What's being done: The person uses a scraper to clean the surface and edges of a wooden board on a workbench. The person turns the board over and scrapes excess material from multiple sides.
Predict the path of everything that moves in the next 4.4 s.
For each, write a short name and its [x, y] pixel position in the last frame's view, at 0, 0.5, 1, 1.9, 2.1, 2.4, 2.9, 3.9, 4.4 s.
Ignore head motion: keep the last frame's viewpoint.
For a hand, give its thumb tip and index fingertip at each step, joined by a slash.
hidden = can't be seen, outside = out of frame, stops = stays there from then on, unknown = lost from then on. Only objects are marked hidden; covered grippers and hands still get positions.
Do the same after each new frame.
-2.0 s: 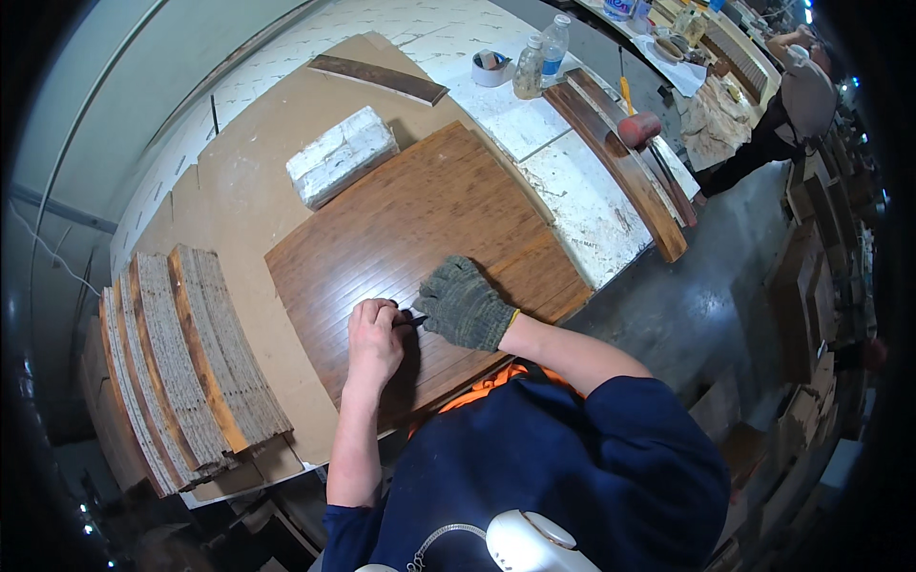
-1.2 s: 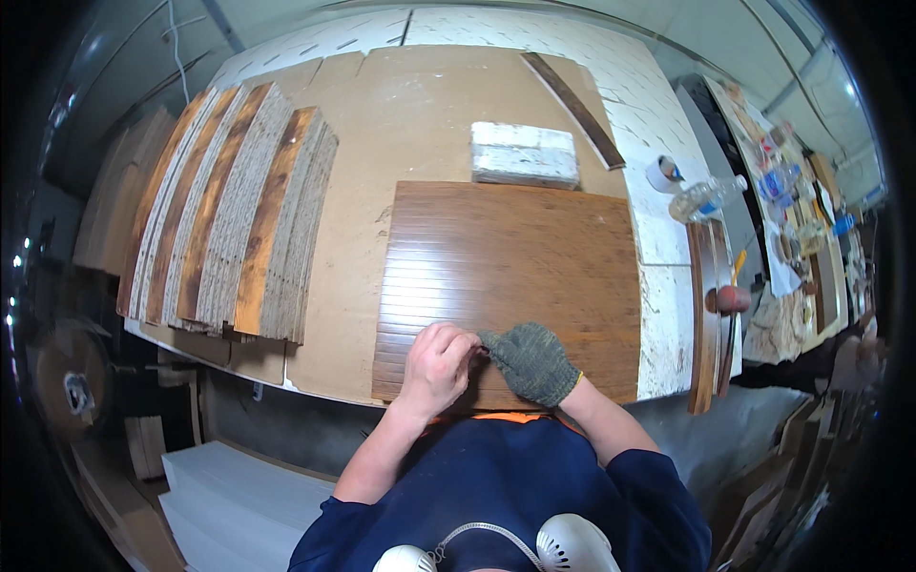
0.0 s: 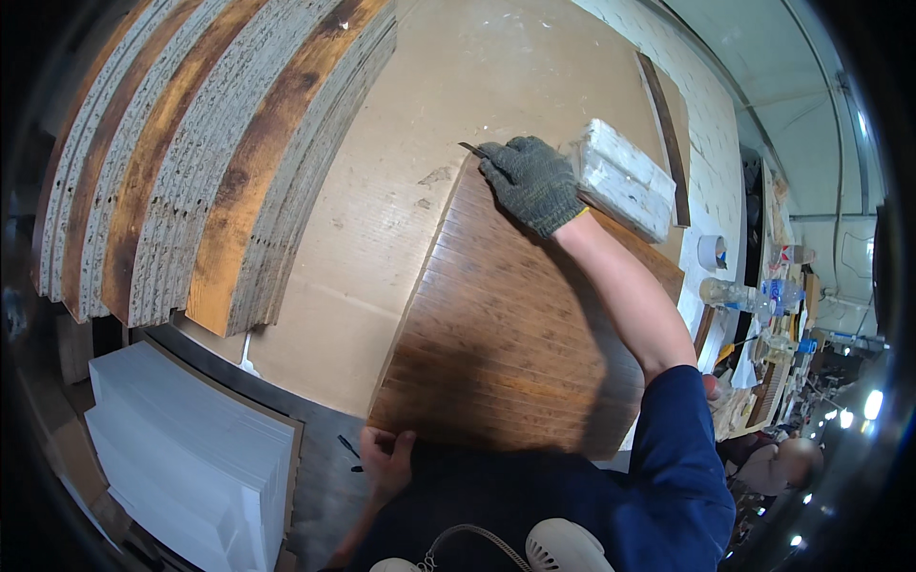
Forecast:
brown grooved wooden board: [515, 320] [518, 323] [523, 323] [531, 329] [524, 327] [529, 327] [536, 323] [550, 318] [549, 319]
dark metal scraper blade: [474, 149] [479, 145] [472, 140] [459, 151] [456, 154] [472, 141] stops
left hand: [409, 431]/[390, 434] [417, 439]/[394, 440] [414, 442]/[393, 442] [419, 446]/[395, 447] [419, 446]/[395, 449] [421, 446]/[396, 448] [422, 447]/[397, 440] [438, 452]/[406, 451] [436, 451]/[405, 449]
right hand: [489, 165]/[489, 151] [497, 162]/[495, 147] [492, 167]/[486, 152] [450, 238]/[427, 216] [475, 200]/[463, 179] [497, 164]/[497, 152] [497, 177]/[494, 150] [505, 144]/[495, 134] [496, 157]/[491, 148]

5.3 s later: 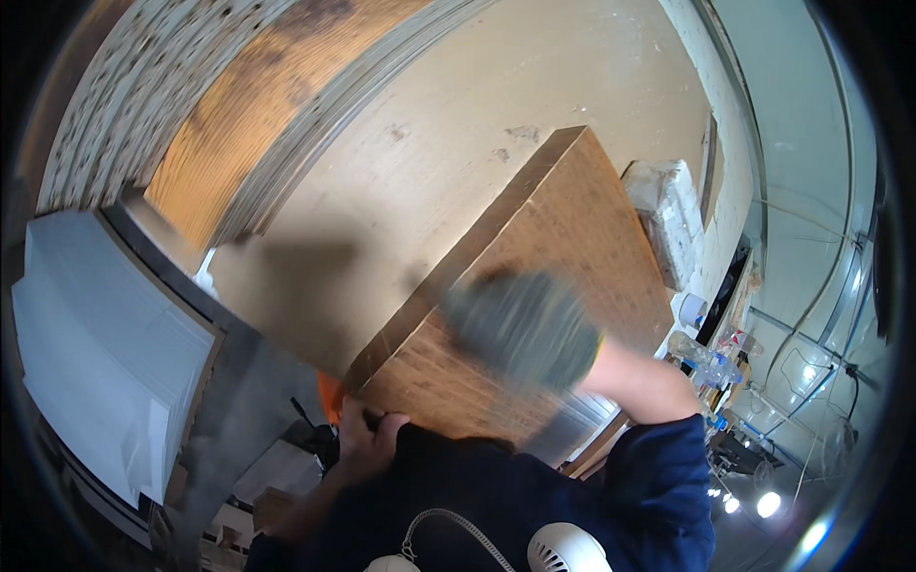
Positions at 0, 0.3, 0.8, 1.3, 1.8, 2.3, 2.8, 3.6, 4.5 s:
brown grooved wooden board: [551, 279] [552, 298] [547, 287] [542, 287] [529, 310] [540, 298] [530, 282] [535, 298] [521, 289]
dark metal scraper blade: hidden hidden hidden hidden [565, 364] [565, 364] [565, 364] [565, 364] [546, 347]
left hand: [403, 416]/[375, 410] [410, 408]/[382, 402] [413, 395]/[395, 394] [415, 394]/[392, 389] [410, 395]/[388, 388] [406, 392]/[384, 388] [400, 387]/[384, 377] [487, 207]/[477, 174] [550, 136]/[553, 110]
right hand: [479, 329]/[458, 289] [457, 362]/[435, 332] [418, 408]/[401, 371] [450, 381]/[449, 344] [508, 193]/[506, 178] [404, 349]/[391, 327] [364, 479]/[337, 430] [530, 422]/[571, 410] [540, 331]/[546, 318]

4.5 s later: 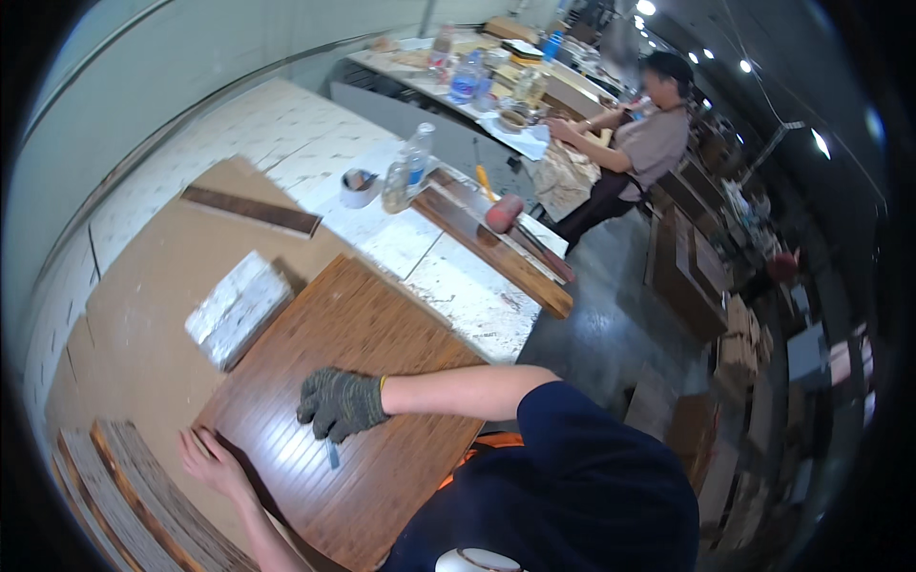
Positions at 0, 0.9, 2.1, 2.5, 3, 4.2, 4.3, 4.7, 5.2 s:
brown grooved wooden board: [343, 400] [339, 390] [339, 390] [333, 391] [332, 390] [337, 410] [334, 413] [328, 417] [322, 421]
dark metal scraper blade: [332, 450] [302, 449] [299, 460] [292, 452] [292, 451] [249, 450] [230, 456] [227, 458] [196, 430]
left hand: [207, 432]/[194, 427] [284, 452]/[284, 458] [287, 468]/[277, 464] [254, 494]/[225, 491] [254, 490]/[238, 474] [288, 481]/[254, 471] stops
right hand: [334, 439]/[324, 433] [322, 445]/[315, 433] [320, 451]/[301, 444] [310, 449]/[300, 438] [309, 451]/[301, 438] [268, 443]/[256, 437] [250, 446]/[236, 444] [243, 440]/[232, 445] [194, 412]/[188, 398]

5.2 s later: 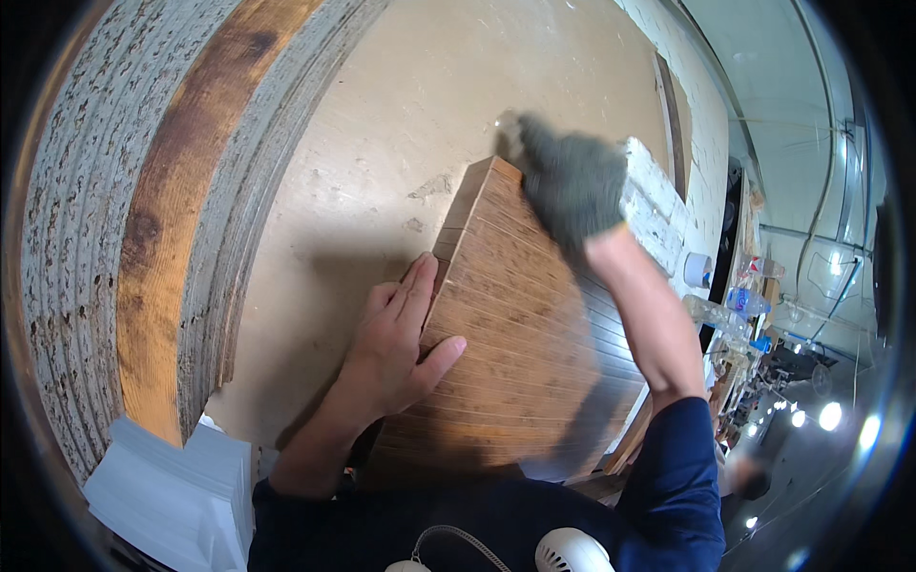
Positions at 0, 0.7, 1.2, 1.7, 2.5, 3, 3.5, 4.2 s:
brown grooved wooden board: [512, 329] [518, 323] [517, 326] [514, 332] [505, 343] [515, 333] [521, 346] [516, 351]
dark metal scraper blade: [487, 174] [547, 87] [551, 100] [518, 287] [518, 287] [522, 286] [521, 248] [521, 238]
left hand: [455, 347]/[426, 263] [456, 345]/[421, 264] [454, 345]/[422, 264] [455, 344]/[426, 261] [461, 343]/[386, 247] [460, 342]/[384, 247] [425, 318]/[378, 245] [385, 417]/[356, 374]
right hand: [508, 160]/[514, 138] [528, 145]/[525, 126] [531, 141]/[540, 123] [533, 227]/[543, 189] [484, 219]/[442, 157] [532, 307]/[549, 273] [544, 292]/[551, 274] [544, 275]/[547, 265]

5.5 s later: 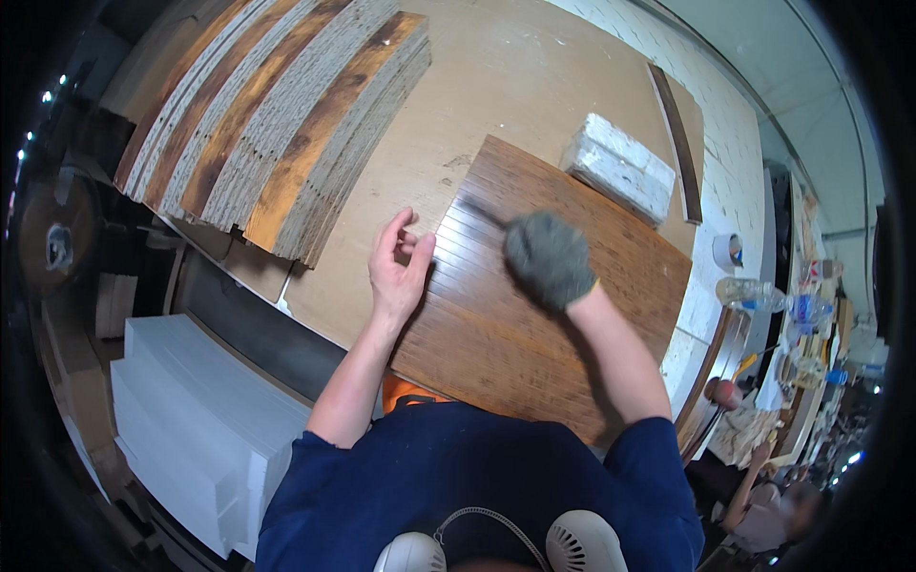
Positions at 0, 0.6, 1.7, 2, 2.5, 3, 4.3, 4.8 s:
dark metal scraper blade: [487, 213] [443, 261] hidden hidden [404, 386] hidden hidden hidden
left hand: [429, 239]/[416, 216] [395, 312]/[376, 296] [426, 386]/[424, 388] [426, 380]/[425, 383] [429, 379]/[427, 385] [427, 379]/[425, 381] [434, 380]/[441, 386] [428, 378]/[437, 385]
right hand: [516, 236]/[518, 235] [456, 278]/[445, 256] [458, 328]/[443, 305] [441, 332]/[438, 313] [457, 341]/[445, 316] [442, 322]/[441, 306] [432, 374]/[431, 354] [428, 361]/[419, 341]

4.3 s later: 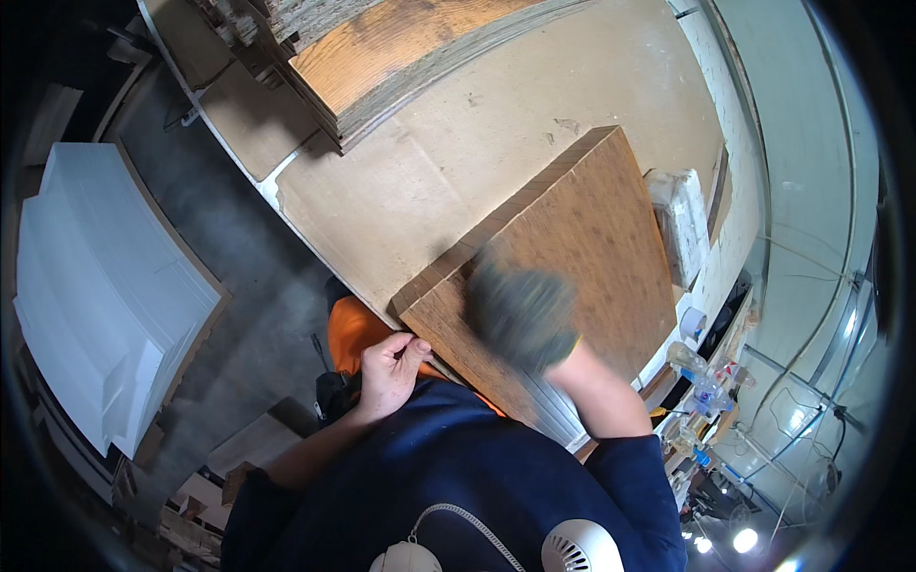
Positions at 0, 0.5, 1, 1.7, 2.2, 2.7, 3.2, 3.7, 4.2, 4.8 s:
brown grooved wooden board: [561, 279] [561, 276] [556, 284] [568, 289] [573, 309] [600, 342] [591, 338] [599, 349] [612, 357] [622, 351]
dark metal scraper blade: hidden hidden [572, 248] [562, 239] [600, 323] [610, 328] [621, 323] [628, 347] [615, 378] [646, 322]
left hand: [426, 342]/[428, 350] [422, 340]/[425, 348] [424, 338]/[427, 345] [403, 324]/[408, 335] [371, 296]/[387, 303] [462, 404]/[472, 398] [482, 393]/[529, 385] [486, 395]/[539, 381] [488, 400]/[561, 371] [486, 406]/[555, 373]
right hand: [445, 346]/[446, 320] [455, 335]/[448, 306] [566, 283]/[587, 255] [552, 273]/[565, 254] [596, 343]/[600, 341] [617, 338]/[627, 337] [622, 334]/[636, 329] [620, 363]/[616, 359] [607, 390]/[607, 379] [642, 332]/[646, 315]

